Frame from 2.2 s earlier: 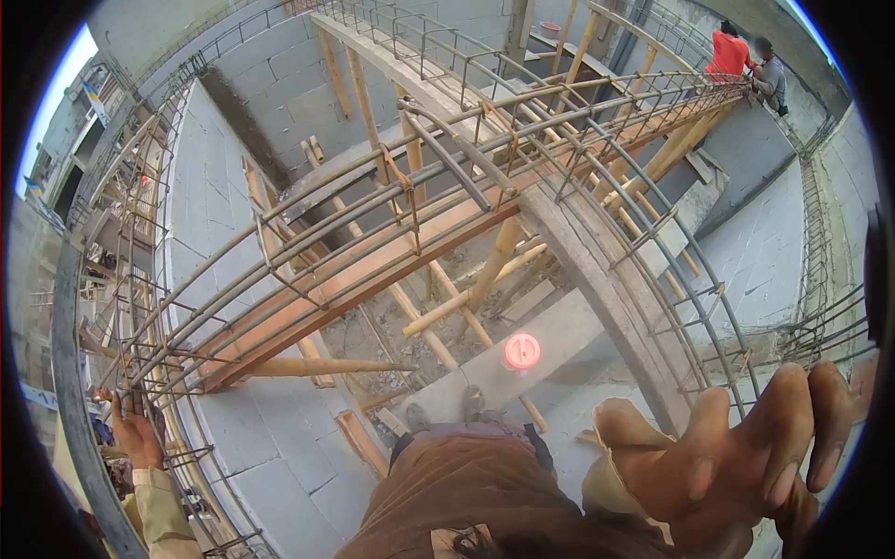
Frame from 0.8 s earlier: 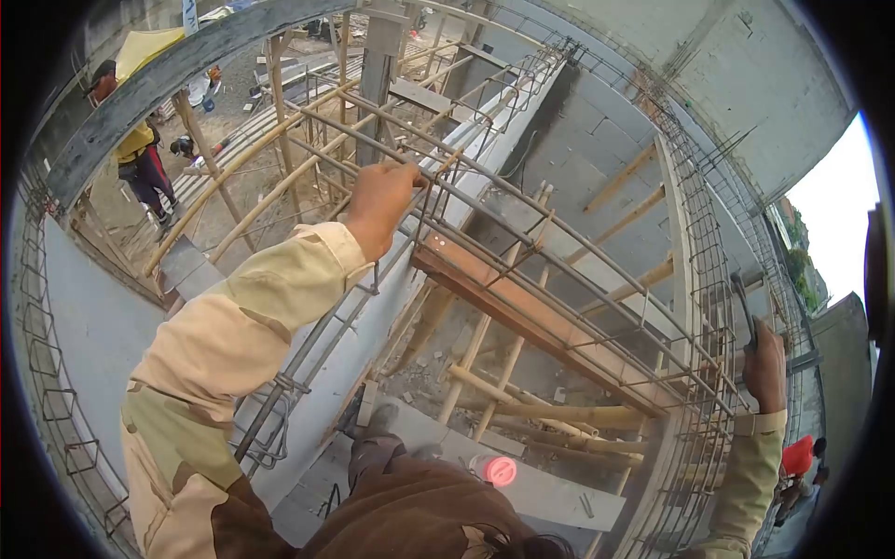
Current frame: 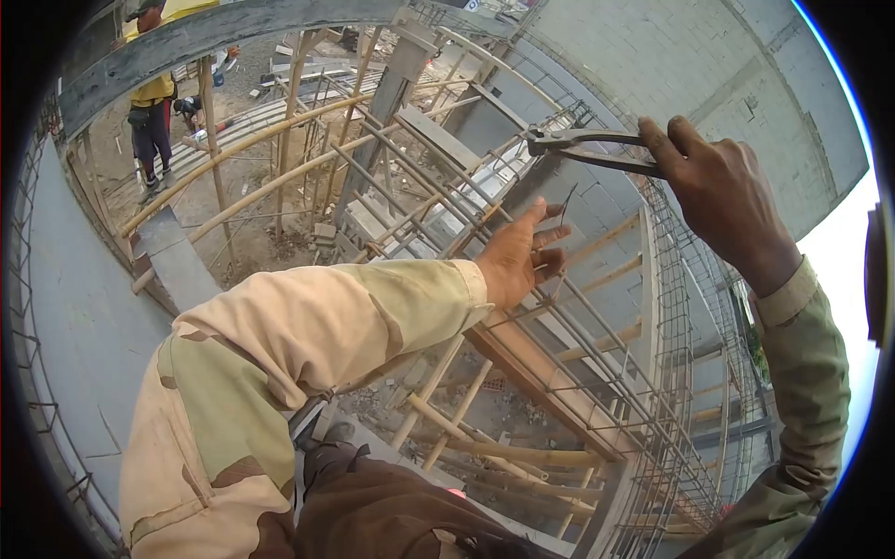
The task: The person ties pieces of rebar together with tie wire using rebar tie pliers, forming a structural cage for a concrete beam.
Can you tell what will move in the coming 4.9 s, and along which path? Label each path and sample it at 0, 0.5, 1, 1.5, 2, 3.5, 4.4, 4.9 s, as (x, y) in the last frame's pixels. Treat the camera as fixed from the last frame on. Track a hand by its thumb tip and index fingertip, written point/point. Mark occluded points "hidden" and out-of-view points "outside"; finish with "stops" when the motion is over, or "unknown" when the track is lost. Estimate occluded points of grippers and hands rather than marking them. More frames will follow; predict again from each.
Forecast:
steel rebar tie pliers: (598, 148) (549, 177) (540, 189) (541, 195) (543, 208) (559, 216) stops
thin tie wire: (566, 205) (568, 252) (561, 240) (556, 229) hidden (516, 209) (550, 143) (568, 208)
left hand: (545, 204)/(554, 219) (546, 253)/(568, 278) (542, 242)/(570, 261) (539, 232)/(568, 257) (543, 233)/(573, 258) (544, 199)/(524, 235) (592, 262)/(558, 269) (617, 356)/(588, 330)
right hand: (678, 157)/(658, 122) (568, 161)/(522, 132) (545, 181)/(494, 165) (548, 182)/(519, 161) (550, 192)/(531, 173) (574, 220)/(595, 215) (575, 214)/(578, 188) (564, 197)/(590, 214)

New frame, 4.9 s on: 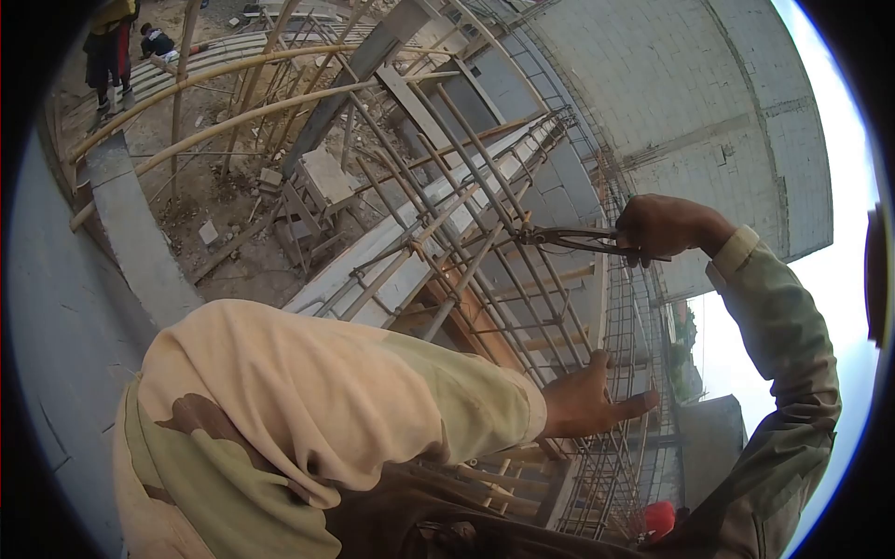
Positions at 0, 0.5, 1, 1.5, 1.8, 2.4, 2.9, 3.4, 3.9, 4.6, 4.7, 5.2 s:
steel rebar tie pliers: (585, 240) (585, 237) (590, 245) (587, 234) (588, 252) (583, 259) (584, 259) (586, 240) (585, 220) (596, 237) (613, 231) (512, 404)
thin tie wire: (615, 249) (611, 249) (606, 249) (610, 181) (598, 212) (577, 261) (592, 254) (608, 246) (614, 209) (611, 235) (626, 242) (652, 348)
left hand: (659, 401)/(601, 360) (651, 398)/(591, 363) (646, 393)/(584, 367) (641, 381)/(580, 365) (609, 298)/(550, 313) (555, 257)/(576, 277) (563, 252)/(574, 266) (578, 218)/(584, 248) (613, 248)/(579, 268) (629, 255)/(632, 273) (637, 261)/(641, 279) (558, 431)/(532, 444)
right hand: (617, 239)/(633, 259) (631, 244)/(629, 222) (618, 242)/(635, 266) (631, 236)/(630, 217) (622, 275)/(637, 292) (628, 277)/(635, 289) (612, 293)/(641, 302) (638, 256)/(633, 233) (635, 217)/(628, 183) (645, 284)/(653, 263) (652, 284)/(665, 270) (525, 452)/(519, 434)

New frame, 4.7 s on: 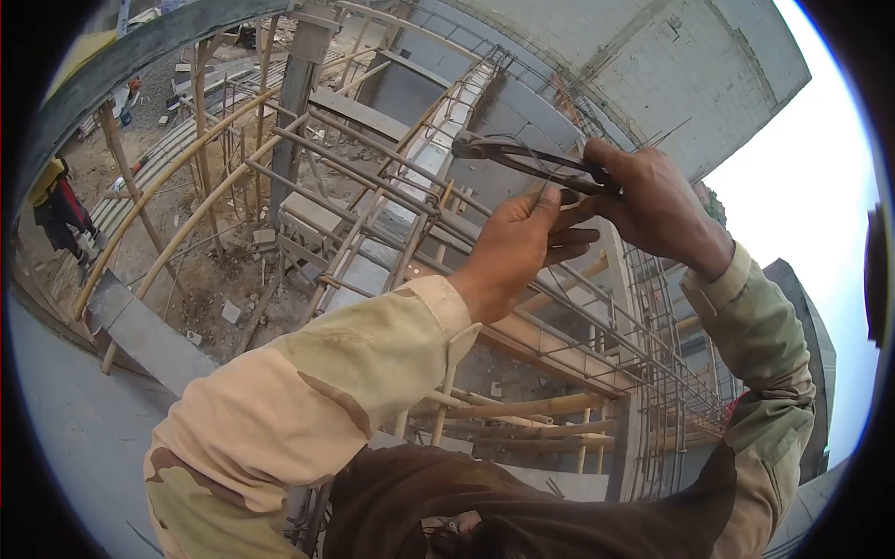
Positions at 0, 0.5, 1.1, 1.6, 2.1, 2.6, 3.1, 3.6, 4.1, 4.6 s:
steel rebar tie pliers: (534, 162) (520, 373) (578, 425) (687, 475) (680, 482) stops
thin tie wire: (543, 170) (639, 270) (690, 339) (640, 376) (649, 396) (658, 416) (665, 434) (669, 396) (654, 398) (667, 379)
left hand: (560, 188)/(584, 202) (568, 393)/(547, 411) (690, 352)/(680, 367) (642, 368)/(635, 383) (622, 379)/(610, 397) (648, 390)/(629, 421) (646, 412)/(634, 436) (670, 409)/(670, 385) (659, 400)/(652, 395) (676, 374)/(669, 373)
right hand: (598, 203)/(604, 181) (546, 420)/(535, 404) (598, 461)/(596, 430) (686, 479)/(693, 479) (678, 480)/(693, 478) (680, 463)/(686, 462) (685, 423)/(680, 416) (665, 405)/(660, 403) (647, 405)/(642, 405) (666, 383)/(660, 384)

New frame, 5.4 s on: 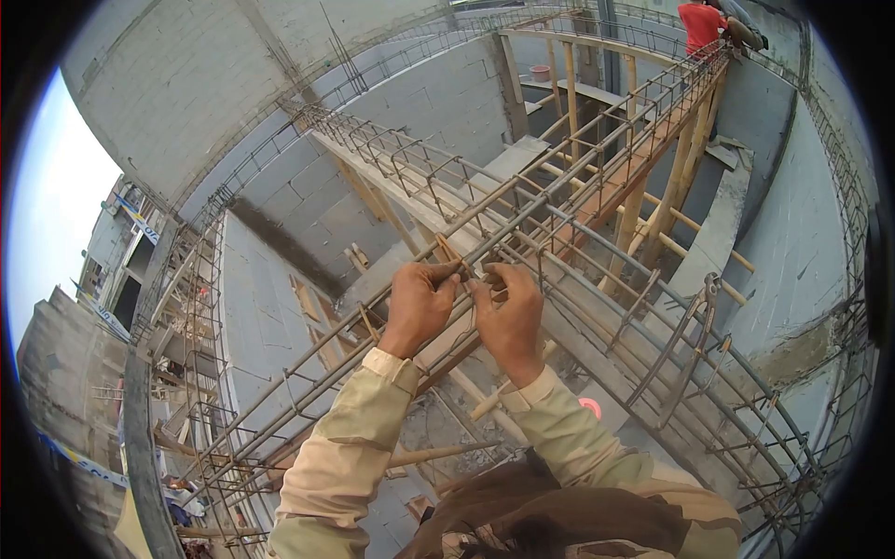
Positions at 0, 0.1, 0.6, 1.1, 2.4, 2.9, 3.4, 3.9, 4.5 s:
left hand: (453, 276)/(455, 267) (452, 275)/(455, 268) (463, 253)/(464, 267) (463, 260)/(463, 267) (457, 266)/(459, 268) (455, 263)/(460, 265) (461, 255)/(461, 258) stops
right hand: (475, 280)/(482, 273) (467, 265)/(474, 260) (483, 257)/(481, 261) (475, 261)/(476, 259) (466, 258)/(479, 257) (469, 281)/(465, 264) (468, 277)/(466, 265) (470, 252)/(480, 270) (478, 277)/(470, 266)

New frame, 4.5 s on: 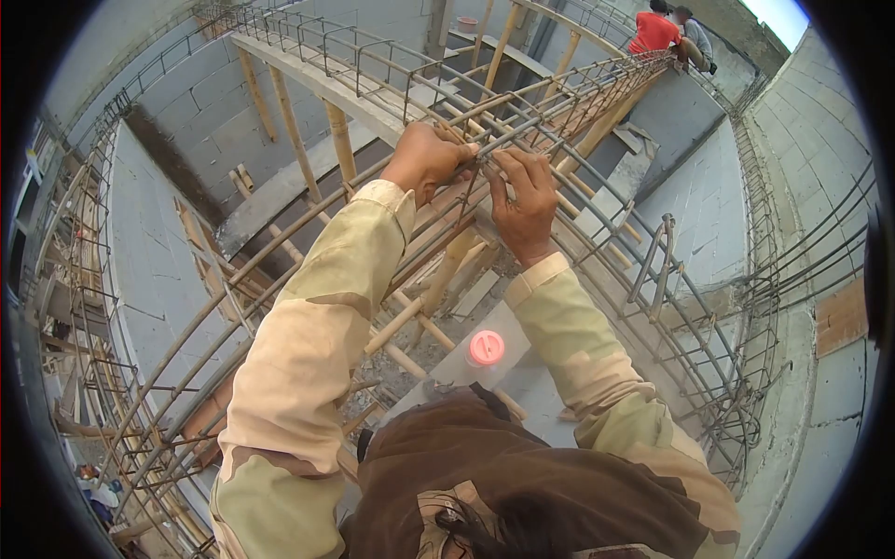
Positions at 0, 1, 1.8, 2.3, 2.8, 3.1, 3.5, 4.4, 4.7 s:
steel rebar tie pliers: (654, 261) (654, 261) (712, 211) (573, 178) (550, 181) (550, 174) (546, 175) (538, 207) (540, 188)
right hand: (499, 169)/(501, 154) (542, 195)/(572, 175) (693, 255)/(708, 257) (612, 203)/(618, 196) (585, 202)/(592, 190) (586, 195)/(591, 183) (590, 189)/(594, 179) (549, 243)/(573, 243) (561, 228)/(591, 229)

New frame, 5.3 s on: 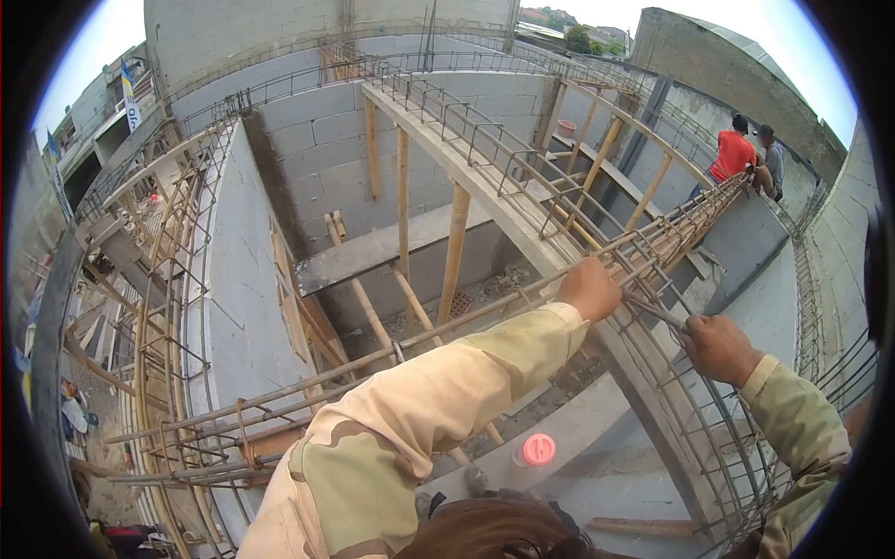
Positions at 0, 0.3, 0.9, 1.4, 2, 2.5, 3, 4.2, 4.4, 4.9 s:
steel rebar tie pliers: (659, 312) (663, 331) (664, 337) (662, 324) (669, 326) (662, 334) (672, 328) (644, 345) (627, 362) (634, 351)
left hand: (607, 285)/(601, 290) (637, 325)/(629, 287) (639, 299)/(649, 310) (660, 307)/(658, 324) (668, 365)/(650, 346) (664, 447)/(708, 409) (655, 453)/(681, 443) (627, 492)/(654, 490) (633, 489)/(663, 486) (629, 487)/(649, 479)
right hand: (690, 335)/(694, 328) (679, 338)/(680, 364) (674, 357)/(680, 366) (687, 344)/(693, 344) (691, 361)/(708, 331) (688, 348)/(682, 380) (693, 362)/(701, 346) (648, 377)/(660, 376) (631, 374)/(612, 395) (628, 391)/(640, 376)

